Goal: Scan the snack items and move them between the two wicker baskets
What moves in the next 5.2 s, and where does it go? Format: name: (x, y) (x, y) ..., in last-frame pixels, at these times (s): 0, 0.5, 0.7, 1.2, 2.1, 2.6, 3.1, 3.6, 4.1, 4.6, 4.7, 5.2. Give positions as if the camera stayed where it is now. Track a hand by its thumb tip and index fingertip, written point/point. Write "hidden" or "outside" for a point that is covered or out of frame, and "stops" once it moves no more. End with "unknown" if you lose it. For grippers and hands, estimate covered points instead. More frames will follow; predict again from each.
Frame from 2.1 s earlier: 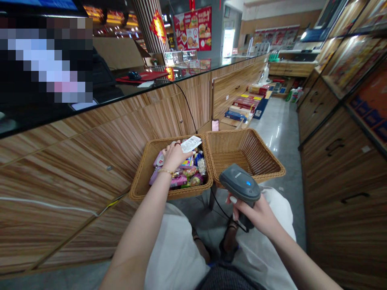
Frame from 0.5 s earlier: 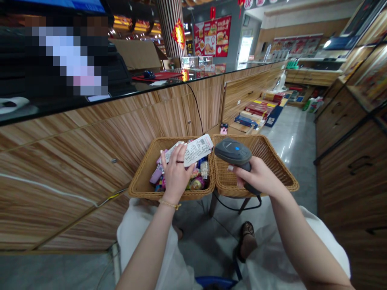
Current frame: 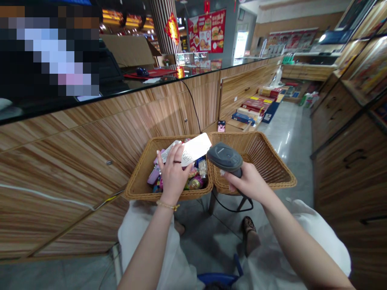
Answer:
gray handheld barcode scanner: (226, 160) (239, 156) (246, 151) (236, 158) (224, 163) (225, 162) (225, 164) (219, 168) (217, 167) (219, 166) (223, 164) (231, 158)
white-backed candy card with green front: (194, 150) (197, 151) (214, 148) (243, 170) stops
small lilac candy box: hidden hidden hidden (187, 165) (189, 167) (190, 147) (186, 151) (191, 148) (195, 150) (195, 150) (196, 149) hidden
left hand: (191, 162)/(185, 145) (194, 163)/(189, 144) (208, 161)/(206, 141) (176, 158)/(170, 144) (190, 173)/(193, 163) (194, 152)/(191, 144) (182, 156)/(181, 148) (187, 154)/(185, 138) (191, 155)/(188, 136) (190, 156)/(188, 136) (191, 155)/(189, 137) (199, 150)/(199, 132)
right hand: (224, 175)/(230, 179) (234, 169)/(240, 174) (239, 165)/(243, 170) (232, 171)/(237, 174) (223, 179)/(227, 179) (224, 177)/(228, 178) (224, 178)/(228, 179) (218, 183)/(223, 184) (213, 183)/(219, 187) (215, 182)/(220, 185) (218, 179)/(223, 182) (224, 172)/(229, 179)

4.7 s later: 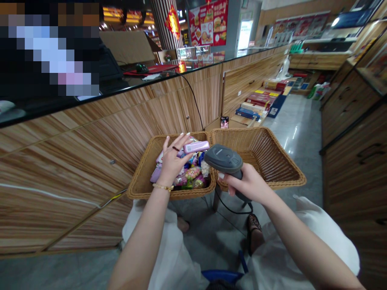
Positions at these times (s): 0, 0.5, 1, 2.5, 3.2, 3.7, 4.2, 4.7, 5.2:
gray handheld barcode scanner: (225, 162) (234, 155) (229, 159) (224, 161) (222, 162) (222, 163) (237, 152) (243, 150) (236, 152)
small lilac candy box: (197, 147) hidden hidden (259, 173) stops
blue gum pack: (192, 153) (192, 153) (190, 154) (185, 146) (191, 145) (191, 145) (197, 145) (231, 179) (231, 179)
left hand: (192, 153)/(190, 134) (201, 147)/(200, 129) (196, 161)/(188, 146) (180, 151)/(183, 145) (184, 150)/(187, 142) (184, 151)/(188, 142) (189, 150)/(194, 142) (191, 149)/(194, 137) (186, 159)/(192, 153)
right hand: (220, 178)/(225, 181) (227, 171)/(232, 177) (223, 175)/(226, 176) (220, 176)/(224, 180) (219, 178)/(223, 182) (219, 178)/(224, 183) (229, 168)/(232, 173) (232, 164)/(236, 171) (228, 166)/(231, 171)

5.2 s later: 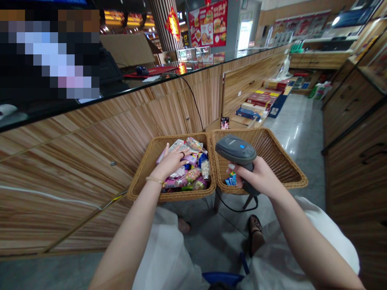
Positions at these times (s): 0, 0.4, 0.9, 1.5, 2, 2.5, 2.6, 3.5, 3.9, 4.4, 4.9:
gray handheld barcode scanner: (237, 153) (235, 155) (226, 162) (221, 165) (221, 165) (225, 164) (226, 163) (222, 164) (223, 164) (223, 163) (225, 161)
small pink candy pack: (184, 149) (188, 151) (194, 146) (194, 147) (195, 147) (209, 146) hidden hidden hidden hidden hidden
white-backed candy card with red logo: (175, 147) (175, 147) (175, 147) (175, 147) (175, 147) (175, 147) (175, 147) (175, 149) (175, 148) (187, 144) (188, 145)
left hand: (187, 161)/(193, 154) (188, 159)/(192, 156) (189, 151)/(194, 142) (191, 152)/(195, 144) (191, 152)/(195, 144) (207, 150)/(216, 144) (210, 151)/(222, 145) (179, 156)/(171, 145) (178, 156)/(171, 143) (184, 155)/(186, 138) (186, 156)/(188, 141)
right hand: (229, 168)/(232, 172) (229, 171)/(234, 175) (223, 178)/(226, 179) (220, 179)/(225, 182) (220, 180)/(226, 183) (224, 179)/(230, 182) (225, 179)/(231, 183) (222, 180)/(227, 183) stops

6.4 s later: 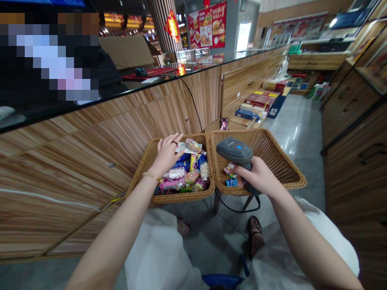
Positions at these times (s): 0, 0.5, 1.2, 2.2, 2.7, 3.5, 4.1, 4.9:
gray handheld barcode scanner: (236, 155) (232, 155) (230, 157) (221, 165) (223, 164) (227, 161) stops
clear bottle of colorful candies: (192, 177) (192, 177) (192, 177) (192, 177) (192, 177) (192, 176) (194, 175) (188, 149)
left hand: (184, 150)/(184, 135) (187, 146)/(196, 141) (183, 148)/(183, 144) (193, 152)/(193, 142) (198, 152)/(196, 141) (195, 179)/(193, 170) (196, 175)/(192, 177) (189, 154)/(187, 143)
right hand: (230, 168)/(235, 173) (227, 170)/(233, 177) (226, 172)/(229, 175) (219, 181)/(224, 183) (221, 179)/(225, 179) (223, 178)/(229, 178) stops

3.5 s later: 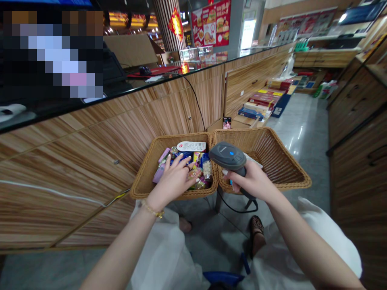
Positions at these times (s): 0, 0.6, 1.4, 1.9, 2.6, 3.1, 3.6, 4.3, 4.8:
gray handheld barcode scanner: (229, 159) (229, 159) (229, 159) (228, 160) (225, 162) (221, 166) (221, 166) (227, 162) (229, 159)
clear bottle of colorful candies: (195, 174) (197, 172) (191, 147) (191, 146) (192, 146) (194, 145) (194, 145) hidden hidden
left hand: (197, 177)/(195, 168) (198, 173)/(194, 175) (191, 152)/(190, 141) (188, 148)/(190, 139) (192, 151)/(189, 141) (192, 151)/(191, 141) (192, 151)/(192, 141) (208, 148)/(216, 136) (189, 157)/(190, 141)
right hand: (226, 175)/(231, 177) (226, 175)/(231, 176) (225, 175)/(231, 176) (225, 175)/(228, 176) (223, 177)/(227, 179) (222, 181)/(224, 182) (222, 181)/(224, 181) (227, 177)/(230, 177) (227, 173)/(232, 177)

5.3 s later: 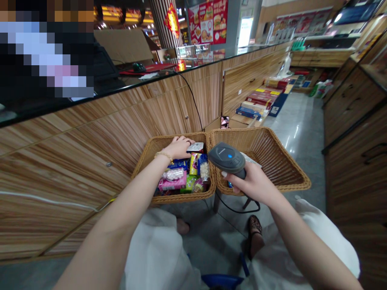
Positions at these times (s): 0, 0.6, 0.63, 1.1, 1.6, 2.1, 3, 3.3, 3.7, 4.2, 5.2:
gray handheld barcode scanner: (228, 160) (227, 161) (226, 161) (226, 161) (226, 162) (228, 161) (226, 162) (234, 159) (236, 158) (232, 159) (226, 162)
white-backed candy card with red logo: (193, 147) (193, 146) (193, 146) (192, 150) (191, 141) (197, 140) (197, 142) (214, 138) (230, 148) (253, 161) (253, 161)
white and pink wrapped candy pack: (174, 174) (174, 174) (174, 174) (174, 174) (174, 174) (174, 174) (174, 174) (174, 174) (174, 174) (174, 174) (184, 158)
left hand: (190, 155)/(195, 145) (194, 149)/(190, 146) (194, 149)/(190, 146) (193, 152)/(190, 145) (191, 150)/(189, 136) (193, 149)/(194, 130) (194, 150)/(194, 131) (208, 147)/(211, 127) (210, 148)/(212, 124) (181, 160)/(181, 143) (185, 163)/(185, 153)
right hand: (226, 176)/(230, 180) (226, 177)/(231, 181) (226, 177)/(232, 181) (225, 177)/(231, 180) (225, 177)/(229, 179) (228, 176)/(229, 175) (227, 177)/(228, 175) (233, 176)/(234, 174) (235, 174)/(239, 175) (231, 174)/(234, 175) (227, 178)/(230, 178)

